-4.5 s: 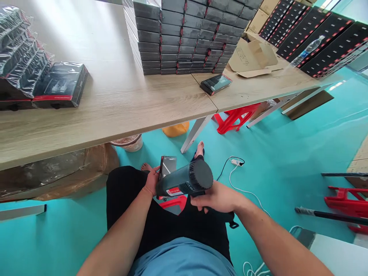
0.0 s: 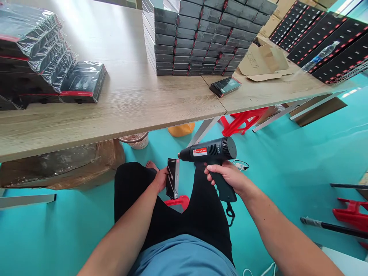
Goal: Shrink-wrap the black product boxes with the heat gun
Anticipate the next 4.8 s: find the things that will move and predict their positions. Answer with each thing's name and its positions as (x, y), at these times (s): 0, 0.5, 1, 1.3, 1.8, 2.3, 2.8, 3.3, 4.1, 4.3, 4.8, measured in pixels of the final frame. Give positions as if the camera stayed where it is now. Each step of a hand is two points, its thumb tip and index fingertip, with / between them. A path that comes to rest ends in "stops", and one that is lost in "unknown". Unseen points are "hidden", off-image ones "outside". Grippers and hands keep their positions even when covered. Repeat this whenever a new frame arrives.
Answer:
dark heat gun with red label: (212, 152) (205, 170) (199, 184) (211, 190) (202, 172) (222, 173) (225, 172) (222, 169) (207, 160) (199, 169) (208, 168)
black product box in shrink film: (173, 178) (172, 178) (171, 175) (170, 173) (170, 176) (164, 172) (171, 176) (172, 177) (172, 176) (170, 179) (171, 174)
left hand: (170, 170)/(169, 167) (171, 172)/(170, 170) (168, 170)/(169, 168) (166, 161)/(170, 165) (168, 161)/(174, 166) (163, 159)/(172, 160) (168, 163)/(180, 165) (169, 165)/(180, 170) (169, 164)/(176, 168) stops
right hand: (208, 167)/(205, 167) (208, 190)/(209, 189) (203, 205)/(204, 201) (212, 211)/(213, 211) (200, 191)/(202, 192) (220, 187)/(215, 185) (222, 181)/(218, 180) (218, 178)/(215, 177) (199, 182)/(199, 183) (198, 185)/(200, 184) (206, 187)/(206, 186)

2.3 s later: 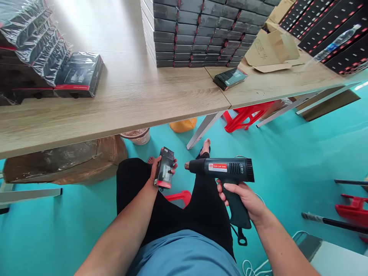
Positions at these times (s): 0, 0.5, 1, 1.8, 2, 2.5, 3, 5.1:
dark heat gun with red label: (224, 170) (227, 169) (224, 166) (209, 157) (201, 166) (210, 165) (214, 171) (218, 167)
black product box in shrink film: (165, 168) (172, 172) (173, 173) (173, 172) (171, 175) (172, 170) (170, 167) hidden
left hand: (163, 155)/(173, 156) (168, 159)/(181, 161) (170, 160)/(181, 166) (170, 160)/(177, 164) (169, 160)/(175, 162) (169, 160)/(177, 163) (163, 157)/(174, 158) unknown
right hand: (222, 184)/(217, 182) (224, 178)/(220, 176) (220, 174)/(217, 173) (201, 179)/(201, 180) (200, 182)/(201, 182) (208, 184)/(208, 183) (209, 191)/(208, 189) (213, 178)/(210, 177)

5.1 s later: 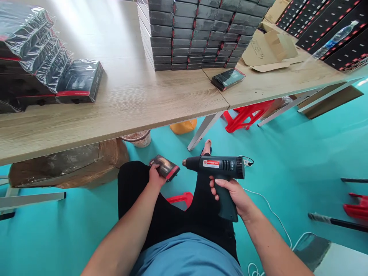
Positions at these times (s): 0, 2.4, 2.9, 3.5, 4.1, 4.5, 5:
dark heat gun with red label: (219, 168) (212, 186) (228, 172) (207, 170) (228, 165) (229, 165) (203, 165)
black product box in shrink film: hidden (169, 168) (170, 167) (171, 166) (174, 165) (176, 165) (169, 165)
right hand: (214, 179)/(211, 178) (210, 204)/(208, 202) (221, 184)/(218, 184) (205, 187)/(203, 186) (225, 176)/(221, 176) (226, 177)/(222, 177) (204, 182)/(202, 179)

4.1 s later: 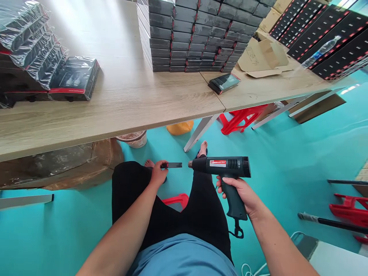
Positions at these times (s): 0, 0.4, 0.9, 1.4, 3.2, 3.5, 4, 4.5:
dark heat gun with red label: (224, 166) (225, 167) (200, 166) (222, 163) (197, 169) (212, 162) (199, 183) (204, 185)
black product box in shrink film: (171, 166) (173, 166) (166, 166) (171, 163) hidden (167, 167) (163, 168) (162, 168)
right hand: (221, 178)/(218, 178) (222, 178)/(218, 178) (200, 183)/(199, 180) (215, 175)/(213, 175) (194, 185)/(193, 184) (207, 174)/(205, 173) (199, 203)/(199, 201) (203, 204)/(203, 205)

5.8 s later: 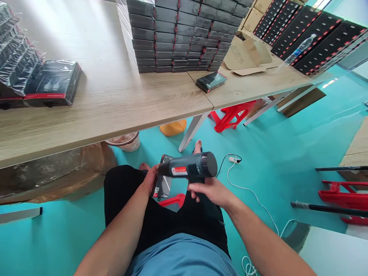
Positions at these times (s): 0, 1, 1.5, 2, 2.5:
dark heat gun with red label: (190, 167) (200, 158) (195, 181) (204, 170) (201, 155)
black product box in shrink film: (163, 179) (164, 177) (162, 173) (161, 170) (164, 177)
right hand: (192, 184)/(192, 183) (197, 177)/(197, 175) (197, 197)/(195, 196) (198, 187)/(197, 186) (196, 171)/(195, 170)

